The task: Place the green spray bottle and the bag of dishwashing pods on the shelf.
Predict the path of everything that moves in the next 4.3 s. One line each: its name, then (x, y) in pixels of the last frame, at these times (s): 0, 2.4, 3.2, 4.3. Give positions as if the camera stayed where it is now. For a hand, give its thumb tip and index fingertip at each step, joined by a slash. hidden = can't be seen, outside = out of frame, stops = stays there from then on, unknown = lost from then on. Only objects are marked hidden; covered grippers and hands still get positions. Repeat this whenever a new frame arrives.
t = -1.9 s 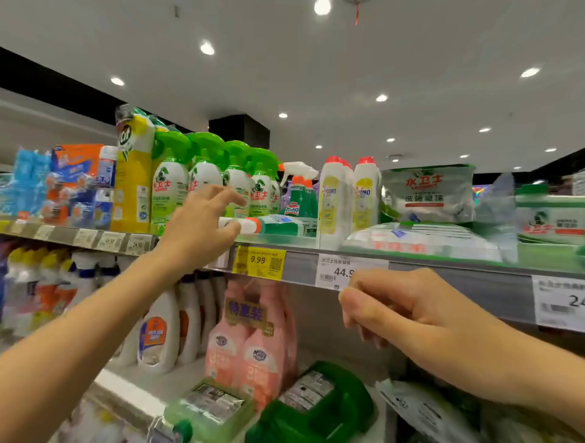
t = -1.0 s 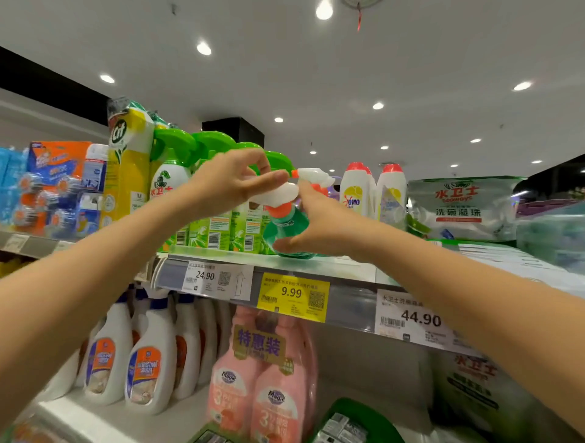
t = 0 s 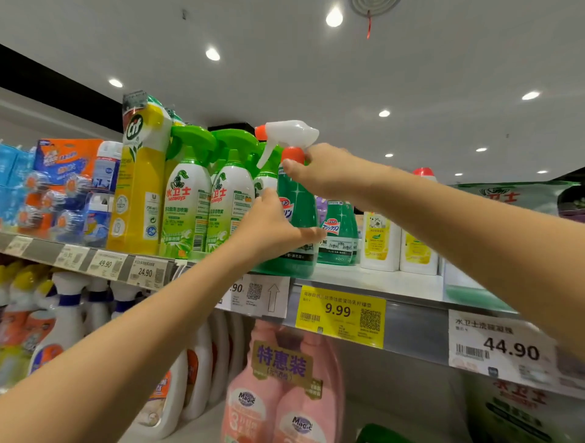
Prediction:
green spray bottle: (292, 215) (338, 225) (352, 205) (352, 205)
bag of dishwashing pods: (480, 288) (480, 288) (480, 288) outside
left hand: (330, 233)/(291, 205) (346, 233)/(330, 217) (512, 265)/(517, 231) (576, 309)/(525, 302)
right hand: (283, 162)/(293, 176) (480, 144)/(475, 142) outside/(512, 262) (567, 308)/(553, 307)

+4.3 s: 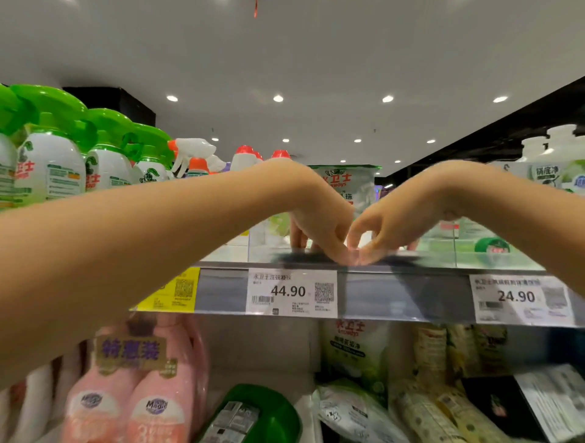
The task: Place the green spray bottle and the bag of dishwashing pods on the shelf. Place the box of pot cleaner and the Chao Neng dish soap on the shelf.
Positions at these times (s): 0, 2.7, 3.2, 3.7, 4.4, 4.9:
bag of dishwashing pods: (352, 251) hidden hidden (342, 193) stops

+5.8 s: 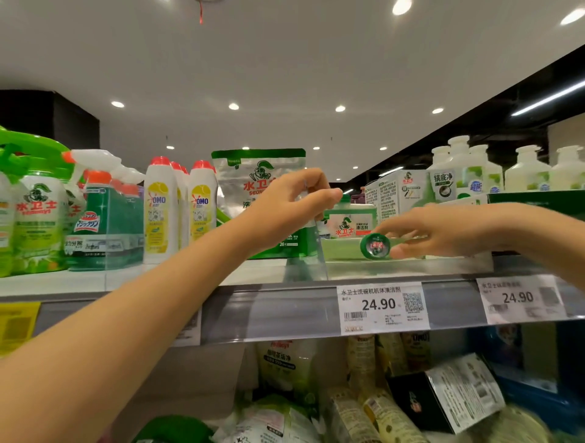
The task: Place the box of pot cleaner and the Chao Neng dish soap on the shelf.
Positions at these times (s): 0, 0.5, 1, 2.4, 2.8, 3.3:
light green dishwasher cleaner bottle: (364, 248) (388, 227) (375, 231) (350, 233) (351, 230) (346, 228)
left hand: (343, 193)/(332, 205) (342, 181)/(350, 195) (351, 192)/(358, 170) (357, 183)/(351, 158) (347, 192)/(350, 190) (370, 174)/(371, 135)
right hand: (384, 255)/(359, 241) (420, 186)/(396, 190) (363, 238)/(366, 190) (340, 235)/(357, 191) (343, 219)/(361, 179) (540, 167)/(544, 144)

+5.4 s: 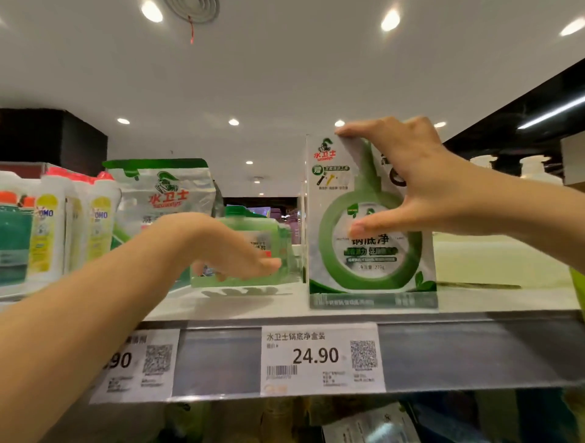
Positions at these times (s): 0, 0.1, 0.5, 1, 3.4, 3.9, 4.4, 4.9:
box of pot cleaner: (370, 222) (362, 224) (346, 225) stops
Chao Neng dish soap pump bottle: (503, 261) (503, 261) (503, 261) (503, 261) (477, 257) (547, 243) (552, 184) (508, 204)
right hand: (356, 230)/(332, 130) (343, 234)/(327, 145) (324, 235)/(316, 157) (321, 235)/(316, 160) (554, 204)/(536, 203) outside/(584, 190) (564, 150)/(518, 110) (526, 192)/(491, 129)

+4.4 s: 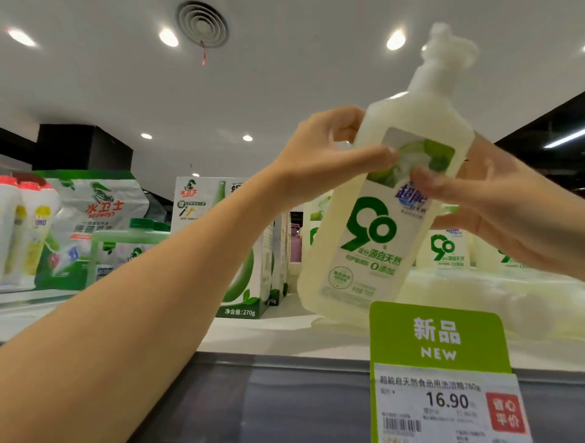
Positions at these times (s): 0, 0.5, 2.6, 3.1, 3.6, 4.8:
Chao Neng dish soap pump bottle: (388, 206) (367, 227) (330, 239) stops
Chao Neng dish soap pump bottle: (462, 300) (462, 300) (462, 300) (498, 298) (480, 262) (452, 234)
left hand: (404, 153)/(385, 137) (365, 115)/(337, 97) (414, 301)/(442, 265) unknown
right hand: (392, 167)/(381, 123) (377, 215)/(356, 143) (493, 285)/(452, 277) (578, 346)/(467, 277) (506, 323)/(470, 277) (479, 237)/(460, 154)

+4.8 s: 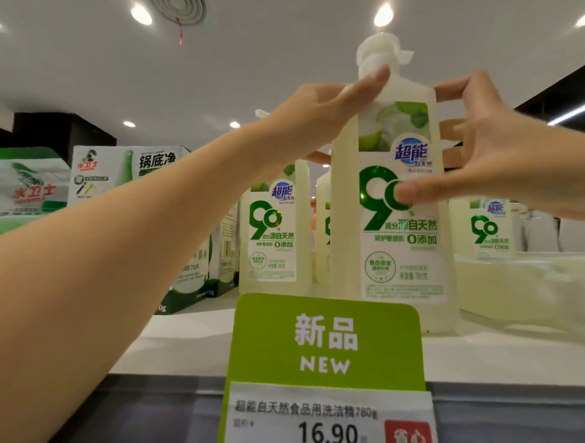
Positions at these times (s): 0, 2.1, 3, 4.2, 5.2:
Chao Neng dish soap pump bottle: (393, 206) (350, 227) stops
Chao Neng dish soap pump bottle: (521, 290) (521, 290) (523, 200) (451, 210) (409, 224)
left hand: (384, 77)/(381, 112) (389, 243)/(392, 243) (477, 235)/(468, 171) (413, 223)/(401, 201) (390, 222)/(383, 195)
right hand: (418, 206)/(407, 106) (494, 307)/(472, 258) unknown

